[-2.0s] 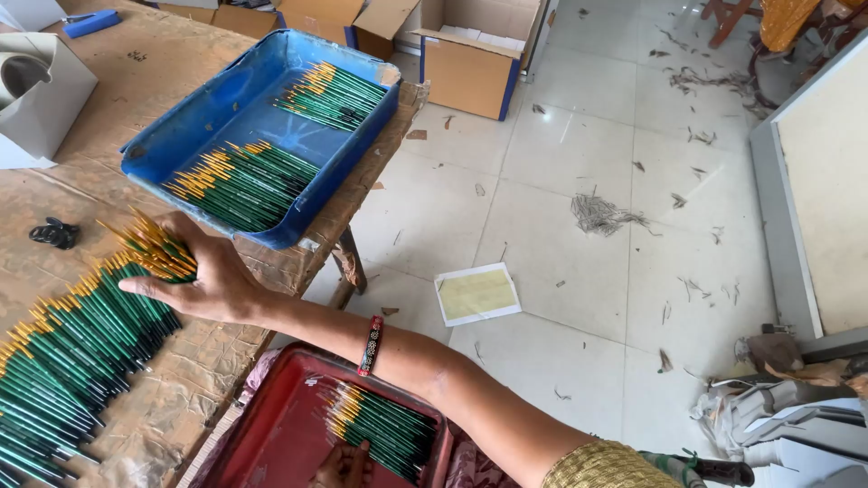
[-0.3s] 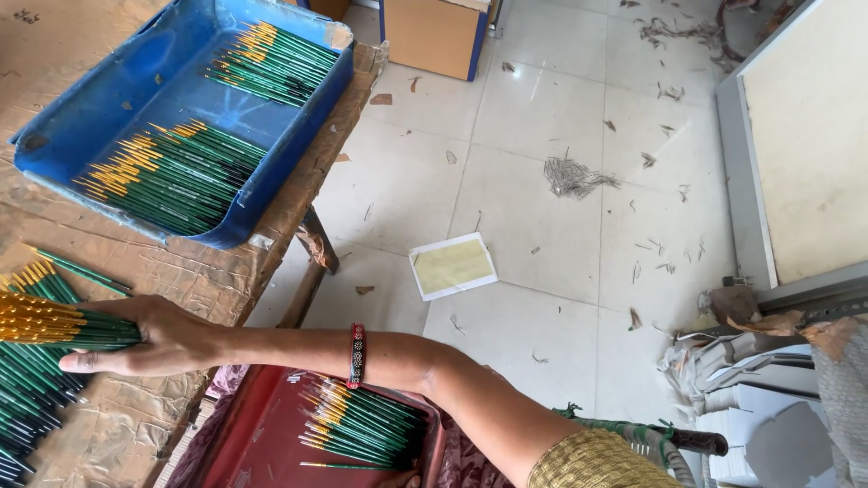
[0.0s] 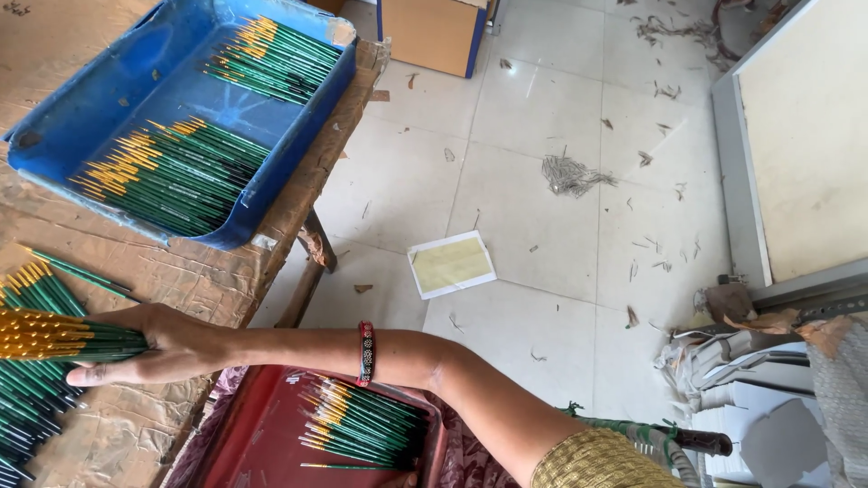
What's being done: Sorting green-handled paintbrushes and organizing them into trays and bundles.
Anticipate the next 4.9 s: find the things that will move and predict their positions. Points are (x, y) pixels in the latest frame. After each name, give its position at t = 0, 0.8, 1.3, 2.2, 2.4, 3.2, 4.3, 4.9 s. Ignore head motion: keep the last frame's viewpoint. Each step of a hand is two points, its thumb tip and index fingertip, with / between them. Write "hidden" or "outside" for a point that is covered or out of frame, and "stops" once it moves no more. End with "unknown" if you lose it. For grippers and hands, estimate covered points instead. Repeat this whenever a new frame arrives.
bundle of green paintbrushes: (79, 339) (126, 338) (129, 326) (256, 417) (277, 410) (289, 416) (290, 409) (295, 403)
right hand: (90, 382)/(63, 349) (149, 377)/(142, 370) (156, 363)/(151, 356) (316, 454)/(301, 453) (326, 443)/(307, 432) (324, 447)/(301, 417) (313, 443)/(307, 421) (313, 455)/(308, 433)

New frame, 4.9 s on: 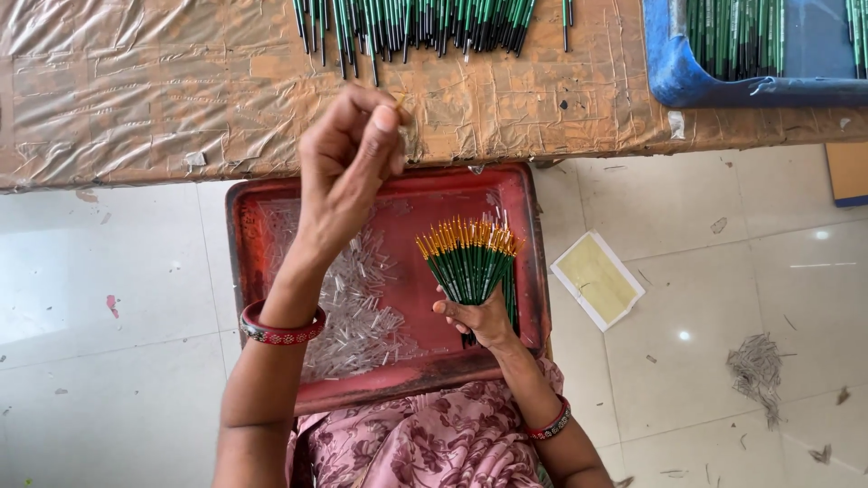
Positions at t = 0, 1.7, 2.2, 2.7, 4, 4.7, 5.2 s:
single green paintbrush: (404, 129) (348, 73) hidden hidden hidden hidden hidden
left hand: (385, 120)/(402, 127) outside unknown

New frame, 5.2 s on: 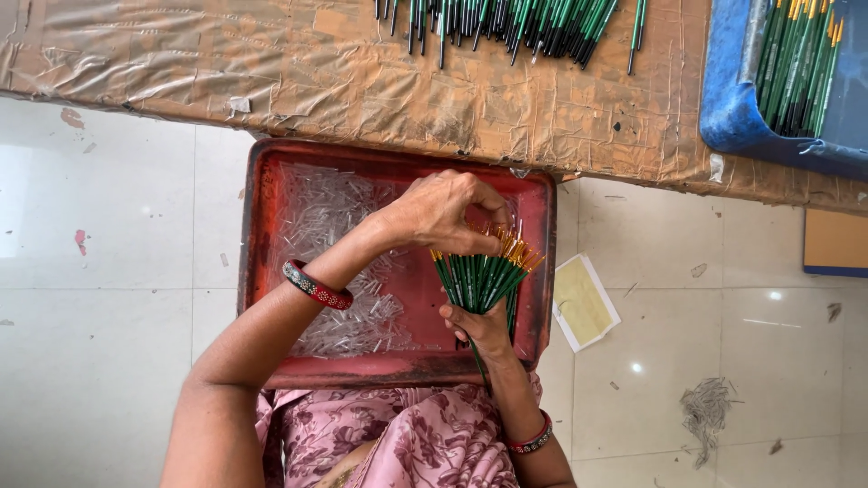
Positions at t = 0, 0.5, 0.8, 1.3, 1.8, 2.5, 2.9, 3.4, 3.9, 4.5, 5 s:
bundle of green paintbrushes: (481, 277) (493, 275) (502, 272) (586, 270) (682, 301) (620, 315) (541, 294) (508, 281) (506, 279) (556, 282) (541, 290)
left hand: (496, 249)/(499, 229) outside outside (577, 146)/(570, 131) (461, 233)/(502, 235) (460, 234)/(505, 244) (462, 236)/(516, 245) (411, 223)/(410, 216) (392, 215)/(396, 212) (379, 217)/(379, 215) (463, 226)/(473, 219)
right hand: (443, 305)/(448, 292) (449, 298)/(459, 288) (458, 288)/(468, 285) (520, 281)/(532, 278) (608, 256)/(631, 264) (531, 284)/(570, 277) (485, 278)/(495, 281) (473, 278)/(478, 276) (466, 278)/(464, 285) (518, 279)/(510, 271) (491, 293)/(491, 288)

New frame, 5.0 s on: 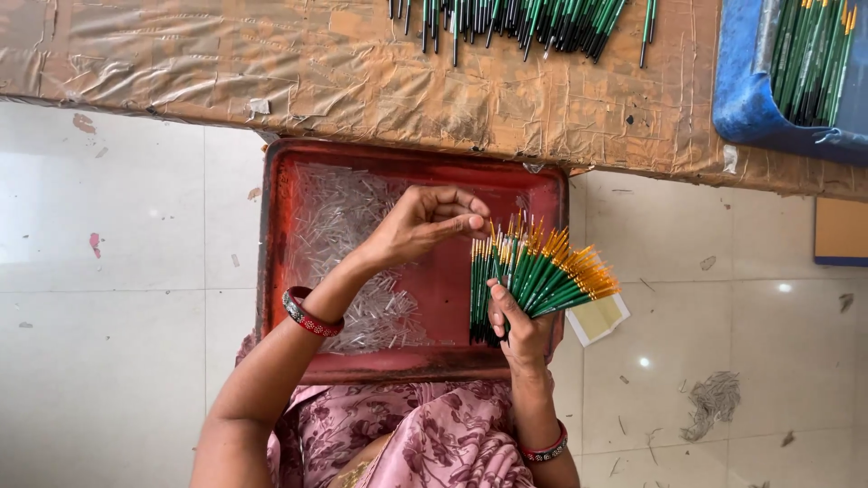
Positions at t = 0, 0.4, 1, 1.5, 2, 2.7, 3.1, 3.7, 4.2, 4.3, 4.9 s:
bundle of green paintbrushes: (549, 285) (551, 289) (538, 274) (548, 287) (519, 273) (535, 291) (535, 291) (493, 284) (514, 276) (519, 271) (532, 265)
single green paintbrush: hidden (494, 258) (455, 289) (458, 285) hidden hidden hidden hidden hidden hidden hidden
single green paintbrush: hidden hidden hidden (491, 262) (445, 271) (448, 300) stops
left hand: (472, 221)/(482, 213) (484, 210)/(501, 205) (461, 234)/(466, 217) (478, 200)/(495, 197) (461, 220)/(468, 194) (470, 209)/(488, 211) (462, 203)/(481, 203) (397, 216)/(390, 207) (391, 256)/(392, 262) (399, 250)/(398, 257) (433, 235)/(435, 227)
right hand: (499, 288)/(499, 282) (500, 293)/(507, 283) (500, 278)/(500, 271) (494, 295)/(501, 286) (489, 276)/(493, 283) (486, 296)/(494, 288) (486, 294)/(494, 287) (491, 283)/(500, 295) (484, 279)/(483, 282) (487, 277)/(485, 277) (492, 271)/(487, 264)

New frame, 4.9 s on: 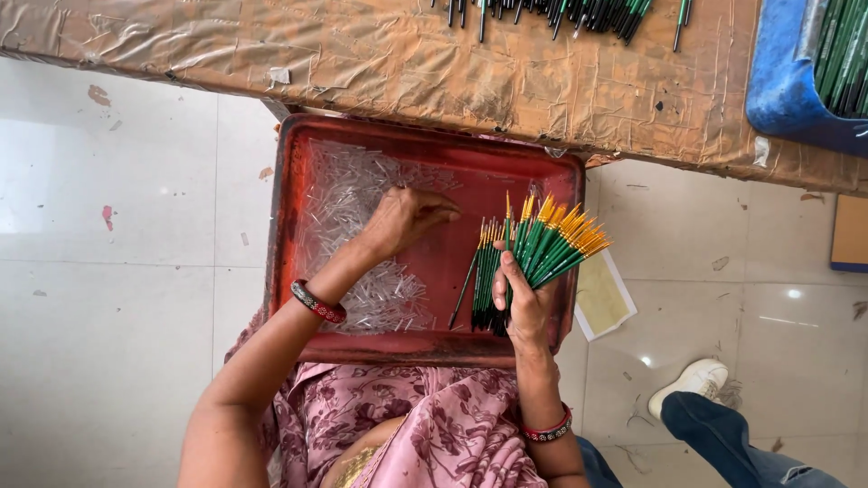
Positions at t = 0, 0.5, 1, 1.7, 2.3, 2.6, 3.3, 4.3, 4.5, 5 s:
bundle of green paintbrushes: (549, 251) (553, 273) (513, 261) (549, 277) (554, 262) (550, 274) (508, 269) (505, 260) (514, 260) (557, 250)
single green paintbrush: hidden hidden (464, 257) (461, 283) hidden hidden hidden hidden hidden hidden
left hand: (450, 215)/(453, 207) (485, 198)/(501, 198) (479, 212)/(482, 196) (489, 201)/(505, 202) (470, 218)/(475, 209) (490, 206)/(506, 204) (468, 203)/(472, 188) (404, 200)/(406, 195) (424, 202)/(424, 212) (426, 205)/(430, 203)
right hand: (508, 254)/(504, 247) (500, 275)/(501, 271) (496, 263)/(502, 274) (501, 276)/(507, 270) (511, 255)/(510, 251) (502, 272)/(505, 267) (489, 264)/(491, 261) (472, 277)/(463, 285) (483, 272)/(474, 279) (524, 252)/(523, 235)

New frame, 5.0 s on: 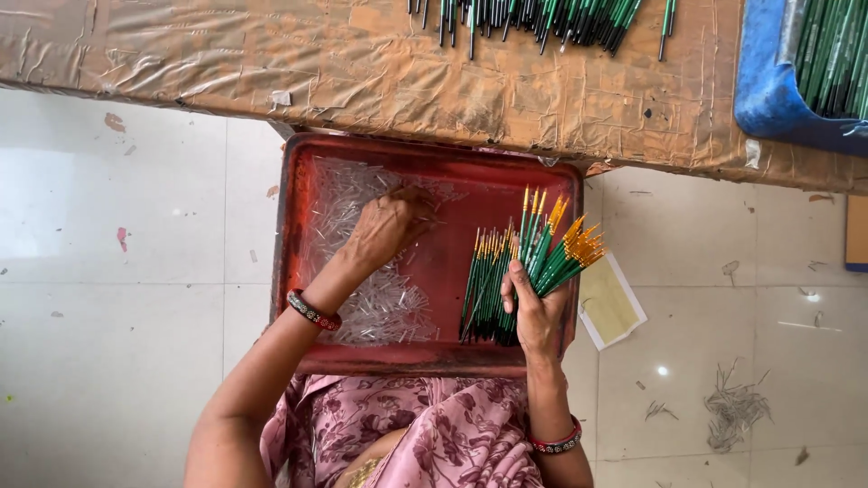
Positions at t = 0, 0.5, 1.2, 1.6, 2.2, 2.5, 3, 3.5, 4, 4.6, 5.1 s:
bundle of green paintbrushes: (549, 258) (552, 283) (531, 276) (544, 286) (502, 282) (544, 274) (546, 287) (528, 272) (544, 286) (528, 286) (547, 263)
single green paintbrush: hidden (502, 257) (461, 276) (441, 284) hidden hidden hidden hidden hidden hidden hidden
single green paintbrush: hidden hidden hidden (493, 261) (461, 272) (466, 269) hidden hidden hidden hidden hidden
left hand: (421, 219)/(425, 217) (487, 201)/(503, 200) (470, 227)/(469, 207) (480, 214)/(494, 209) (475, 218)/(475, 209) (469, 234)/(463, 223) (475, 208)/(490, 207) (476, 231)/(474, 216) (477, 216)/(491, 213) (485, 227)/(478, 233) (411, 211)/(411, 212)
right hand: (517, 261)/(516, 245) (503, 288)/(508, 285) (501, 277)/(501, 282) (499, 290)/(505, 285) (487, 279)/(488, 274) (503, 274)/(506, 263) (496, 294)/(502, 286) (500, 272)/(503, 262) (498, 290)/(505, 281) (489, 288)/(491, 280) (518, 264)/(532, 251)

